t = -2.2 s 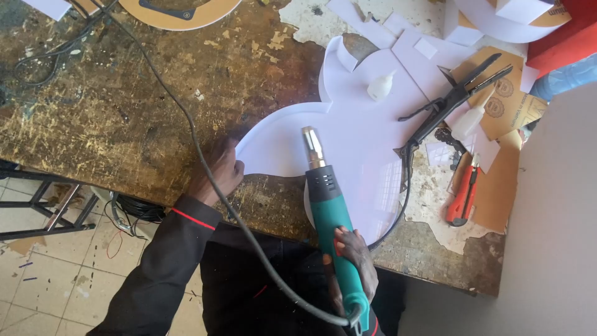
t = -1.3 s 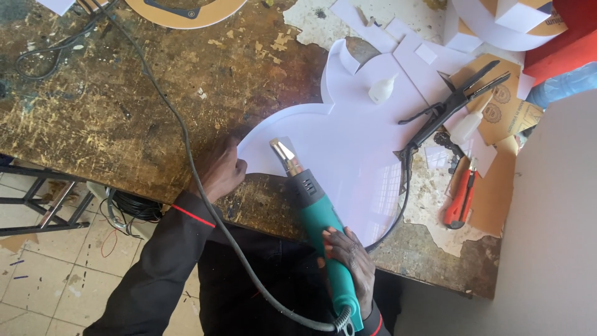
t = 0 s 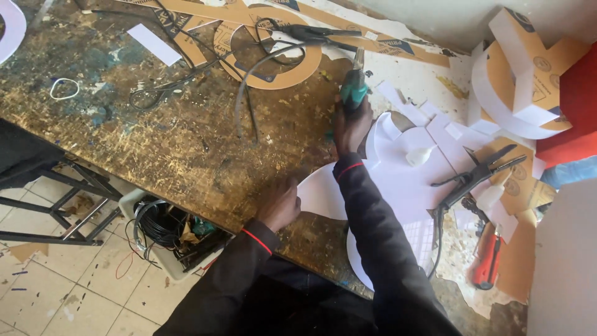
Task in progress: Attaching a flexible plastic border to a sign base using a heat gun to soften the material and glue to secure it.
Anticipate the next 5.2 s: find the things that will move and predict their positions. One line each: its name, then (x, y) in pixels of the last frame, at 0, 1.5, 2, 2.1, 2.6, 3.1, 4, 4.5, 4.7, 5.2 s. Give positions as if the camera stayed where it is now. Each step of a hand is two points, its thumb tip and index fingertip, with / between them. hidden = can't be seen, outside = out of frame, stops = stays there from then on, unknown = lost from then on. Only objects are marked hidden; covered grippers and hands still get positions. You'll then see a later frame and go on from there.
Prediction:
teal heat gun: (354, 91) (322, 107) stops
left hand: (297, 198)/(292, 188) (288, 189)/(278, 193) (285, 193)/(275, 193) (283, 197)/(275, 196) (291, 194)/(278, 196) (293, 199)/(283, 202) (298, 200)/(293, 197) stops
right hand: (335, 96)/(350, 95) (340, 182)/(359, 159) (339, 184)/(360, 159) (338, 185)/(358, 160) (349, 172)/(365, 149) (352, 165)/(361, 156) (341, 105)/(342, 113) (406, 82)/(435, 45) (365, 105)/(378, 94) (356, 116)/(362, 96)

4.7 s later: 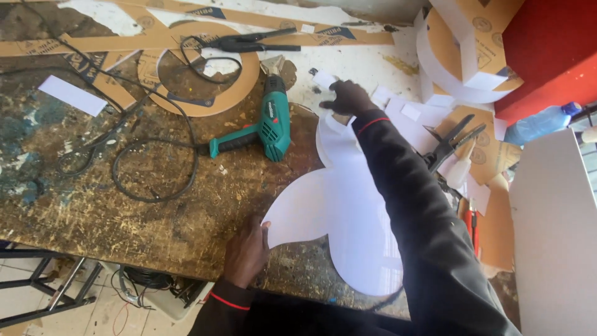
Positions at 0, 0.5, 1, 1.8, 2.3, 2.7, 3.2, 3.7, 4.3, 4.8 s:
small white glue bottle: (358, 141) (358, 141) (358, 141) (358, 141) (358, 141) (358, 141) hidden hidden (350, 168) (350, 172)
left hand: (268, 227)/(261, 225) (268, 226)/(263, 226) (269, 226)/(264, 223) (267, 224)/(263, 225) (267, 226)/(263, 226) (268, 228)/(264, 226) (267, 227)/(260, 227) (268, 230)/(260, 230) (270, 226)/(261, 231) (276, 213)/(264, 218)
right hand: (319, 105)/(330, 89) (313, 119)/(315, 96) (363, 68)/(361, 64) (334, 110)/(316, 112) (370, 59)/(354, 43) (324, 110)/(329, 119) (330, 124)/(324, 117) (324, 151)/(334, 126) (347, 174)/(368, 154) (349, 209)/(343, 181)

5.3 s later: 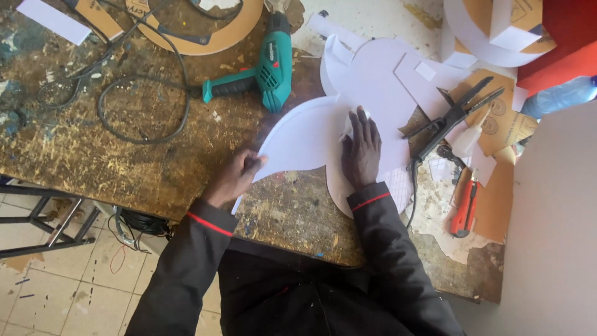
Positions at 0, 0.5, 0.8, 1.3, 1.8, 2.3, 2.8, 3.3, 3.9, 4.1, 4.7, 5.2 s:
small white glue bottle: (351, 125) (354, 121) (355, 126) (357, 122) (357, 122) (357, 122) (357, 122) (357, 122) (357, 122) (358, 121) (315, 148) (294, 166)
long white plastic border strip: (270, 135) (265, 144) (263, 141) (267, 143) (271, 141) (266, 135) (265, 136) (267, 138) (263, 147) (261, 149) stops
small white plastic scrap: hidden hidden hidden (318, 156) hidden hidden hidden hidden (365, 139) (364, 124) hidden hidden
left hand: (259, 164)/(255, 168) (255, 174)/(255, 169) (251, 173)/(250, 162) (257, 176)/(252, 165) (256, 176)/(255, 164) (259, 156)/(252, 154) (255, 155)/(252, 157) (255, 153)/(253, 159) (253, 160)/(255, 171) (252, 158)/(252, 175) (254, 162)/(253, 179) (250, 159)/(251, 175)
right hand: (346, 137)/(350, 113) (350, 127)/(357, 116) (349, 131)/(365, 126) (315, 151)/(313, 148) (283, 160)/(282, 139) (279, 150)/(270, 132) (281, 148)/(270, 132) (283, 152)/(271, 138) (353, 130)/(365, 130) (334, 125)/(366, 106) (307, 157)/(318, 128) (282, 173)/(292, 158)

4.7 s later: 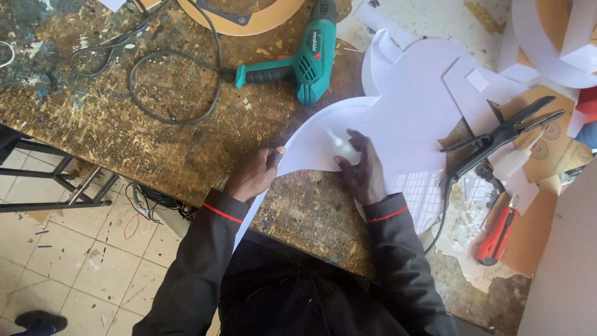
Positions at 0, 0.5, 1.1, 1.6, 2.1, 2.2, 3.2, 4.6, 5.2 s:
small white glue bottle: (343, 147) (319, 164) (316, 167) (326, 153) (311, 163) (311, 164) (315, 161) (312, 165) (423, 130)
left hand: (279, 155)/(276, 171) (276, 151)/(274, 167) (273, 151)/(269, 172) (277, 155)/(272, 159) stops
right hand: (335, 157)/(352, 129) (307, 170)/(319, 156) (301, 172)/(314, 161) (314, 155)/(327, 145) (303, 168)/(310, 154) (302, 171)/(309, 157) (314, 166)/(317, 152) (310, 170)/(310, 158) (411, 131)/(430, 124)

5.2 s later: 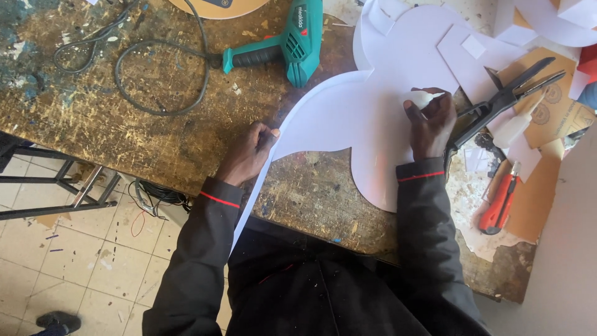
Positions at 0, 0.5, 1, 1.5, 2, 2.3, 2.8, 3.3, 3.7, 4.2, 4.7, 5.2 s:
long white plastic border strip: (281, 127) (283, 126) (278, 132) (276, 138) (271, 139) (271, 140) (273, 141) stops
small white plastic scrap: hidden (354, 151) (296, 120) (300, 120) (302, 121) (302, 120) (305, 123) stops
left hand: (274, 138)/(270, 139) (274, 134)/(273, 136) (272, 145)/(269, 155) (272, 159)/(271, 157) (261, 154)/(264, 150) (262, 154)/(265, 148) (262, 156)/(264, 147) (264, 157)/(265, 148) (263, 156)/(265, 148) stops
right hand: (409, 102)/(428, 93) (337, 138)/(339, 132) (290, 127)/(281, 123) (287, 128)/(282, 122) (290, 131)/(286, 123) (291, 129)/(287, 123) (297, 130)/(293, 127) (300, 128)/(295, 129) (298, 130)/(293, 128) (296, 131)/(293, 127) (298, 131)/(294, 127) (293, 140)/(293, 126)

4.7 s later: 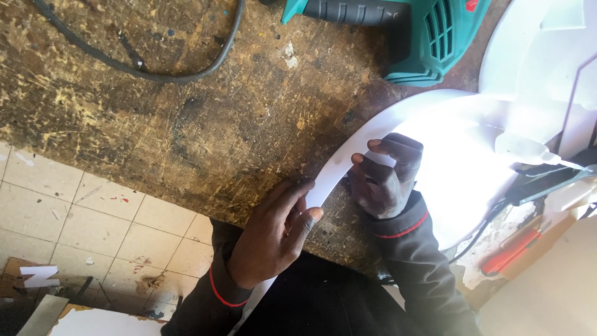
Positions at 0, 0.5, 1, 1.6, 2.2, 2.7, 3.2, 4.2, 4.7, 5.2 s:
long white plastic border strip: (331, 173) (331, 171) (331, 171) (329, 180) (328, 203) (320, 192) (320, 194) (320, 193) (327, 192) (327, 187)
left hand: (316, 210)/(318, 185) (315, 211)/(317, 185) (317, 211)/(315, 186) (320, 214)/(318, 187) (320, 219)/(318, 196) (310, 210)/(313, 189) (313, 215)/(314, 197) (307, 213)/(311, 190) (319, 218)/(319, 196) (315, 223)/(316, 202)
right hand: (360, 158)/(361, 160) (349, 168)/(360, 158) (357, 159)/(360, 160) (356, 163)/(355, 157) (345, 193)/(362, 170) (338, 176)/(359, 163) (334, 177)/(353, 163) (349, 167)/(351, 166) (347, 175)/(353, 163) (359, 165)/(379, 159)

